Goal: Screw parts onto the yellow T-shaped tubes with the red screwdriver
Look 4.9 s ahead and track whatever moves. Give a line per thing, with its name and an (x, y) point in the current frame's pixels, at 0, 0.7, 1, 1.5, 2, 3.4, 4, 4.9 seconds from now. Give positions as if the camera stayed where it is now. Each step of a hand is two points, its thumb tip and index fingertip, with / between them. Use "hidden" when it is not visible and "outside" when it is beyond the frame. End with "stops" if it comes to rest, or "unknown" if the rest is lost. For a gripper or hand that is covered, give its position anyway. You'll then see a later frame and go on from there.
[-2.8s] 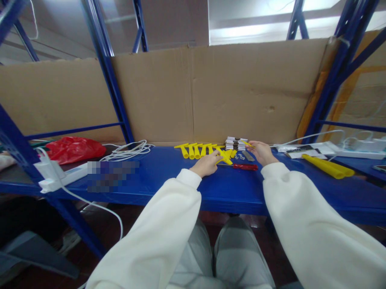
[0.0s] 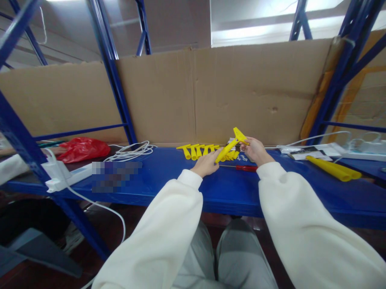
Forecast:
yellow T-shaped tube: (229, 148) (185, 134) (183, 147) (175, 151) (178, 150) stops
yellow T-shaped tube: (328, 169) (328, 169) (328, 169) (328, 169) (328, 169) (262, 127) (217, 151) (218, 152)
black and white card sleeve: hidden hidden hidden hidden hidden (259, 120) (213, 144) (215, 146)
left hand: (216, 163)/(222, 147) (187, 142)/(184, 135) (185, 154)/(187, 148) (187, 156)/(183, 151) (187, 156)/(187, 152) (197, 145)/(194, 139) (205, 148)/(203, 146) (217, 154)/(217, 150)
right hand: (241, 141)/(241, 136) (240, 136)/(241, 133) (237, 138)/(236, 136) (234, 139)/(234, 139) (233, 141)/(231, 140) (260, 135)/(262, 133) (218, 155)/(217, 152) (216, 155)/(219, 142)

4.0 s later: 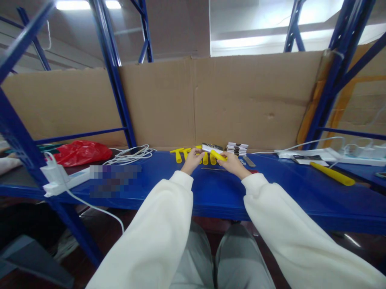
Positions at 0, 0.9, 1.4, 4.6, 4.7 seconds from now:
black and white card sleeve: (212, 149) (214, 151) (212, 150) (208, 158) (210, 158)
left hand: (204, 152)/(202, 151) (216, 159)/(215, 155) (207, 148)/(209, 150) unknown
right hand: (217, 160)/(216, 156) (215, 159)/(218, 146) (215, 154)/(215, 156) stops

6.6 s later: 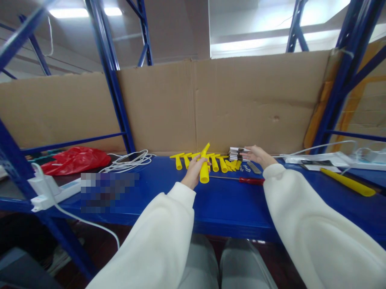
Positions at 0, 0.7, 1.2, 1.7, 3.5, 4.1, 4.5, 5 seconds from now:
yellow T-shaped tube: (204, 166) (198, 170) (197, 170) (197, 170) (203, 177) (202, 177) stops
black and white card sleeve: (239, 152) (243, 153) (248, 164) hidden (241, 151) (262, 161) (258, 160) (253, 159)
left hand: (207, 158)/(204, 153) (202, 158)/(200, 158) (203, 157)/(201, 159) (203, 156)/(203, 159) (211, 162)/(209, 167) (211, 162)/(208, 167) (210, 161)/(207, 165) (208, 161)/(204, 165)
right hand: (241, 146)/(244, 145) (260, 148)/(259, 145) (248, 168)/(249, 165) unknown

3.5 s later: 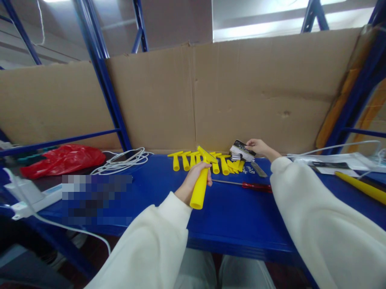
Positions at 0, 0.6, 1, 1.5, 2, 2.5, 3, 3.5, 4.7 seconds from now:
yellow T-shaped tube: (201, 181) (200, 182) (200, 180) (198, 179) (192, 182) stops
black and white card sleeve: (244, 149) (267, 160) (263, 160) (257, 160) (270, 163) stops
red screwdriver: (254, 186) (254, 186) (254, 186) (254, 186) (253, 185) (256, 173) stops
left hand: (211, 164)/(208, 170) (211, 164)/(207, 170) (209, 163)/(206, 168) (207, 162)/(203, 167) (202, 170)/(199, 167) (203, 172)/(201, 169) (202, 173)/(203, 170) stops
right hand: (243, 146)/(245, 147) (267, 156)/(268, 156) unknown

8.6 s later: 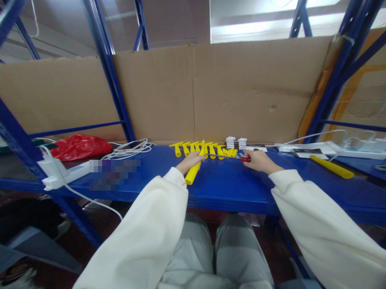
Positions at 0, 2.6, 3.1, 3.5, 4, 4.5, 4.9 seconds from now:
yellow T-shaped tube: (194, 169) (194, 169) (194, 169) (194, 169) (194, 169) (201, 166) (227, 164)
right hand: (245, 161)/(244, 160) (244, 163)/(245, 162) (243, 163)/(244, 162) (243, 163)/(244, 163) (244, 163)/(245, 164) (237, 164)/(237, 163) (239, 152)/(237, 153)

